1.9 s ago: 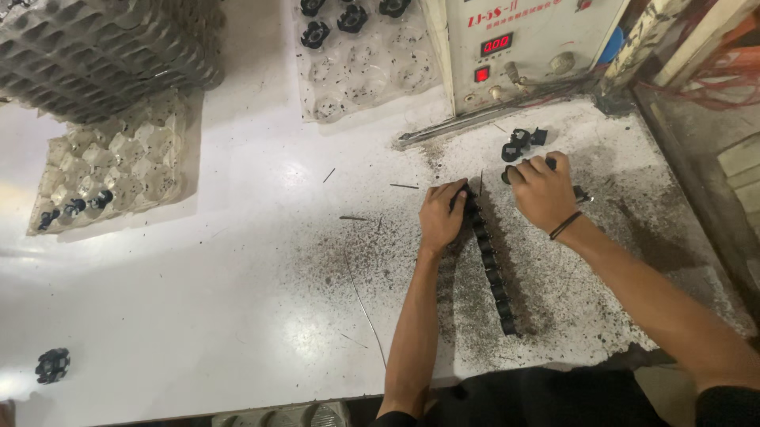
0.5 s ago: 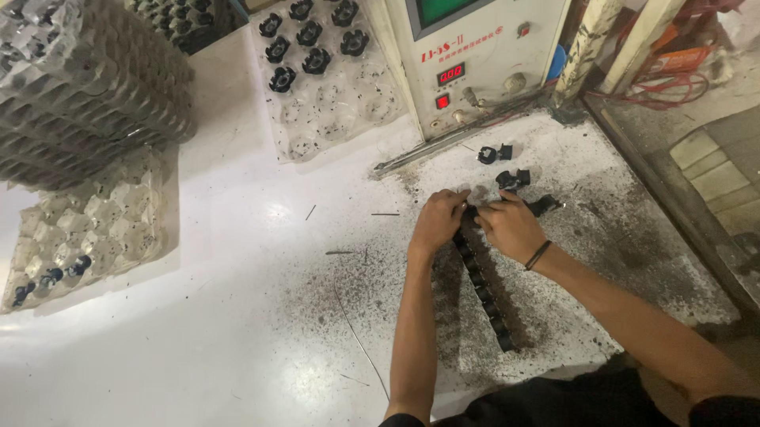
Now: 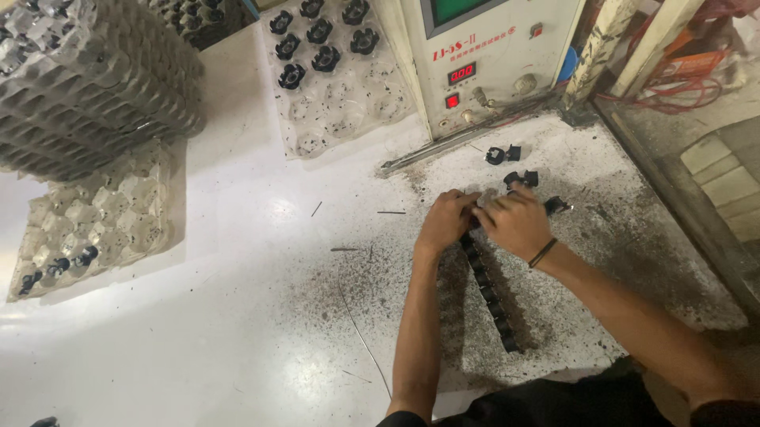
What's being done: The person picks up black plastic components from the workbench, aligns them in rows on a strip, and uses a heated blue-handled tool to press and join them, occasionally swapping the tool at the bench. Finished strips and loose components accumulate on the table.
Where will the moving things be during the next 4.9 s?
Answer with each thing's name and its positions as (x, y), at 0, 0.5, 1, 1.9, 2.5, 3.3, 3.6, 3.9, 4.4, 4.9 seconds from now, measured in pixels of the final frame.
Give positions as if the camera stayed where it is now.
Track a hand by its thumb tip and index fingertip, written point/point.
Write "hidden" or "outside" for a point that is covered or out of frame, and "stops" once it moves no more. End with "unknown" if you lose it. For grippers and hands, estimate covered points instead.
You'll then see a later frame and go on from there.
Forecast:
black plastic bobbin: (555, 205) (555, 205) (555, 205) (555, 205) (555, 205) (555, 205) (548, 215) (558, 212) (531, 288) (520, 283)
black plastic bobbin: (543, 212) (543, 212) (543, 212) (543, 212) (543, 212) (510, 262) hidden hidden hidden (518, 266)
black plastic bobbin: (513, 180) (513, 180) (513, 180) (522, 193) (507, 243) hidden hidden hidden hidden (513, 253)
black plastic bobbin: hidden (523, 212) (522, 213) hidden hidden hidden hidden hidden hidden (508, 240)
black plastic bobbin: hidden (495, 245) (492, 239) (485, 227) stops
black plastic bobbin: (473, 206) (466, 197) (470, 200) (469, 196) (470, 193) (476, 198) (479, 200) (486, 200) stops
left hand: (473, 207)/(479, 194) (478, 220)/(485, 198) (484, 236)/(487, 199) (494, 253)/(488, 191) (492, 250)/(485, 194) (498, 268)/(493, 195) (501, 272)/(494, 195) (503, 284)/(501, 198) (503, 284)/(500, 205) (504, 277)/(492, 227)
right hand: (483, 208)/(495, 204) (516, 249)/(504, 237) (534, 220)/(528, 207) (517, 220)/(511, 199) (501, 261)/(504, 255) (511, 266)/(517, 264) (540, 226)/(539, 212) (563, 227)/(551, 206) (520, 298)/(528, 294) (536, 206)/(524, 179)

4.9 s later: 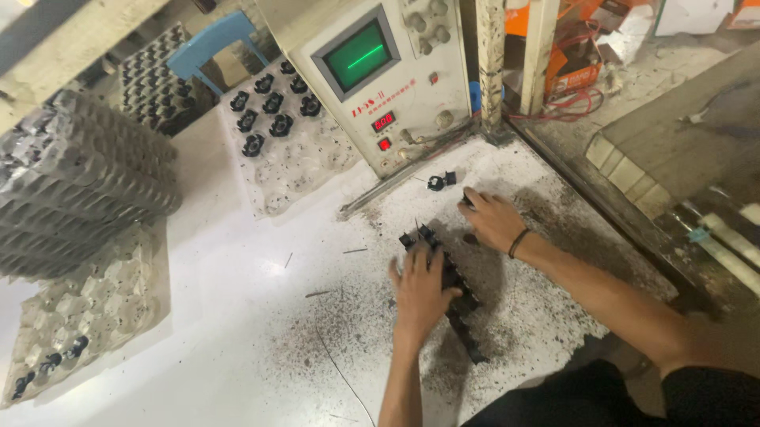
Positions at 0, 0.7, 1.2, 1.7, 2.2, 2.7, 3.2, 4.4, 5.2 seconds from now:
black plastic bobbin: (436, 183) (436, 183) (436, 183) (436, 183) (436, 183) (436, 183) (427, 205) (488, 354) (489, 348)
black plastic bobbin: (450, 178) (450, 178) (450, 178) (445, 184) (481, 267) (480, 341) hidden (480, 334) (480, 334)
black plastic bobbin: (468, 199) (500, 256) (481, 320) (477, 320) (473, 319) stops
left hand: (459, 292)/(439, 249) (469, 309)/(468, 302) (468, 312)/(466, 310) (467, 321)/(469, 315) (474, 334)/(470, 320) (470, 334)/(468, 326) (478, 351)/(474, 337) (406, 241)/(406, 231) outside
right hand: (478, 223)/(461, 202) (519, 265)/(501, 252) (491, 332)/(493, 326) (450, 205)/(438, 188) (492, 280)/(485, 267) (485, 342)/(495, 338) (425, 210)/(428, 203) (492, 381)/(491, 347) (497, 374)/(497, 338)

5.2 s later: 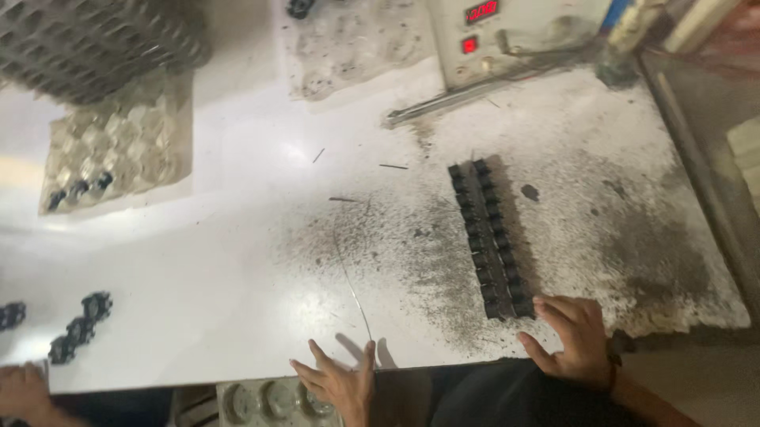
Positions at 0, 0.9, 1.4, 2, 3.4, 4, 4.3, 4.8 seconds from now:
blue-handled soldering iron: hidden hidden hidden outside outside (650, 281) (654, 296) (683, 331)
thin solder wire: (356, 299) (469, 315) (500, 362) (662, 363) (707, 389) (634, 312) (627, 328) (576, 314)
left hand: (368, 345)/(311, 340) (379, 376)/(387, 387) (431, 364)/(435, 339) (619, 364)/(621, 367) (638, 376)/(651, 379) (592, 309)/(603, 304) (575, 329)/(585, 327) (479, 281)/(484, 271)
right hand: (518, 332)/(534, 301) (525, 285)/(519, 270) (560, 355)/(555, 334) (640, 364)/(643, 356) outside (563, 368)/(587, 347) (638, 342)/(602, 274) (676, 362)/(667, 342)

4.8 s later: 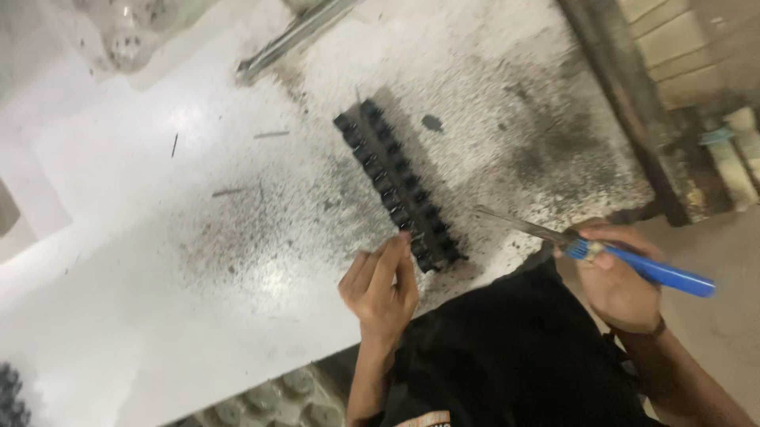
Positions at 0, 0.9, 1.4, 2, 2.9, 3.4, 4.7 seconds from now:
blue-handled soldering iron: (600, 251) (567, 298) (550, 298) (558, 282) (543, 260) (514, 266) (488, 263)
thin solder wire: (494, 257) (459, 266) (454, 259) (448, 251) (430, 231) hidden hidden
left hand: (400, 243)/(400, 234) (448, 279)/(451, 264) (460, 286)/(461, 267) (441, 264)/(440, 244) (420, 257)/(418, 235) (455, 258)/(451, 235) (444, 234)/(443, 209)
right hand: (595, 257)/(586, 240) (584, 305)/(586, 284) (560, 301)/(567, 279) (578, 283)/(586, 268) (569, 260)/(579, 249) (542, 270)/(549, 250) (519, 265)/(526, 239)

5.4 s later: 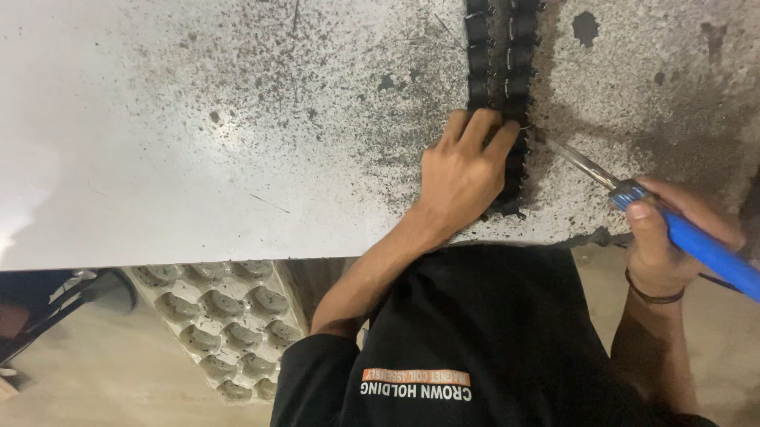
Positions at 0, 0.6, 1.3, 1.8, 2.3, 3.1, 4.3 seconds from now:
blue-handled soldering iron: (647, 208) (614, 216) (658, 175) (666, 168) (665, 147) (662, 137) (691, 88)
thin solder wire: (522, 128) (525, 116) (527, 101) (526, 85) (525, 68) hidden hidden
left hand: (495, 147)/(514, 125) (511, 146)/(528, 123) (495, 123)/(518, 98) (501, 117)/(514, 100) (494, 86)/(516, 63) (508, 97)/(527, 72) (506, 48)/(539, 27)
right hand: (634, 203)/(649, 191) (601, 203)/(623, 181) (644, 169)/(647, 157) (640, 153)/(654, 141) (655, 143)/(674, 128) (637, 125)/(651, 105) (684, 74)/(686, 65)

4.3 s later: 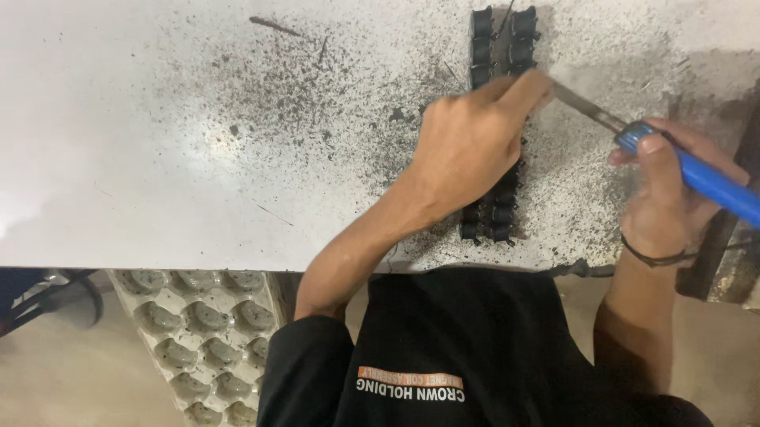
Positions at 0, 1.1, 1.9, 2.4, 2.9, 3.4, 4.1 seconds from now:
blue-handled soldering iron: (653, 147) (667, 105) (659, 84) (682, 82) (664, 86) (656, 76) (676, 94)
left hand: (503, 100)/(531, 86) (513, 48)/(542, 17) (510, 41)/(523, 30) (504, 20)/(512, 20) (480, 35)/(494, 21) (514, 41)/(522, 30) (481, 25)/(489, 13)
right hand: (647, 135)/(649, 128) (667, 95)/(668, 81) (649, 73)/(654, 56) (672, 69)/(669, 58) (656, 71)/(675, 61) (641, 66)/(654, 45) (671, 71)/(681, 55)

